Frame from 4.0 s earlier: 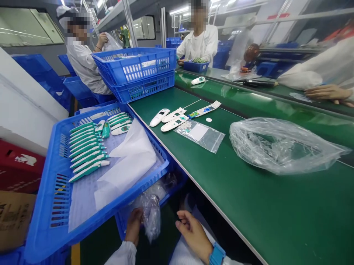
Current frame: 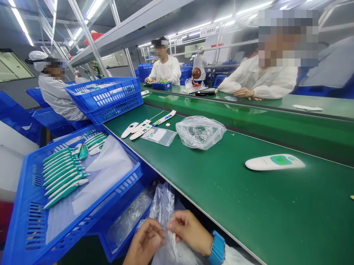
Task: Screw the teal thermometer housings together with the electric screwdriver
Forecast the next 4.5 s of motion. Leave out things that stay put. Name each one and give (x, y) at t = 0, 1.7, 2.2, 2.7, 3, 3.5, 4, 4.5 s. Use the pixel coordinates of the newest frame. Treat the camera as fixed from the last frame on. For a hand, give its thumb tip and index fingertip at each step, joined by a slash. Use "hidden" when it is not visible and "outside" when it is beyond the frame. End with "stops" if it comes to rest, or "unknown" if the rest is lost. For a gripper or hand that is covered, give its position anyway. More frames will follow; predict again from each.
clear zip bag of small dark parts: (164, 217) hidden (153, 218) (153, 225) (139, 234) (131, 237) (144, 225) (149, 217)
flat red piece: hidden hidden hidden hidden (144, 219) (136, 229) hidden hidden

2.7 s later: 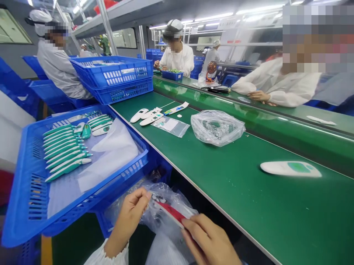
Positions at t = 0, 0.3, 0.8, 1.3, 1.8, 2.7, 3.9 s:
clear zip bag of small dark parts: (163, 212) (147, 218) (137, 220) (148, 210) (153, 203) (160, 199) (132, 205)
flat red piece: hidden (150, 205) (143, 213) hidden hidden hidden hidden
left hand: (150, 192)/(143, 206) (143, 198)/(137, 214) (121, 196)/(120, 207) (142, 214)/(145, 208) (144, 210)/(145, 203) (150, 210)/(152, 209) (104, 198)/(105, 200)

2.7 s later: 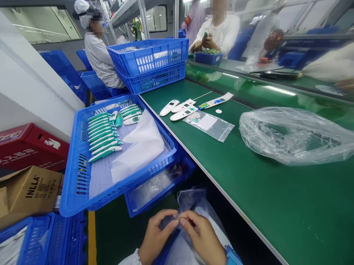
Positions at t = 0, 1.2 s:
clear zip bag of small dark parts: (187, 208) (158, 206)
left hand: (176, 217)/(178, 216) (132, 193)/(133, 194)
right hand: (180, 217)/(177, 224) (189, 205)/(191, 209)

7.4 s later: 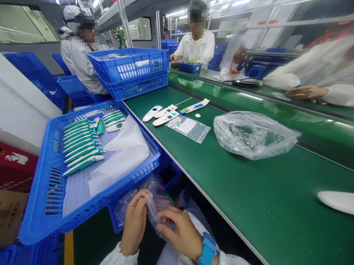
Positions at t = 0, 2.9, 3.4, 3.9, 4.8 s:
clear zip bag of red-and-white pads: (159, 211) (188, 215) (184, 215) (180, 216) (165, 217)
left hand: (150, 194)/(149, 198) (188, 215)/(184, 229) unknown
right hand: (159, 228)/(155, 219) (205, 233)/(194, 215) unknown

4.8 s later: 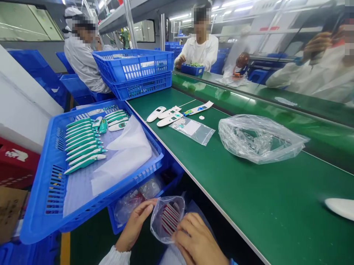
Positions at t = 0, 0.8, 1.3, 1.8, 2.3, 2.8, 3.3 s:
clear zip bag of red-and-white pads: (168, 219) (163, 221) (162, 203) (164, 210) (162, 201) (162, 207) (162, 204)
left hand: (153, 203)/(158, 199) (155, 202)/(160, 204) (156, 205)/(156, 206) (161, 207)/(162, 211) (163, 203)/(163, 211) (155, 199)/(155, 202) (149, 194)/(150, 195)
right hand: (176, 236)/(175, 241) (171, 236)/(170, 240) (173, 222)/(170, 199) (166, 211)/(165, 215) (166, 209)/(166, 211) (171, 208)/(170, 210) (183, 208)/(182, 213)

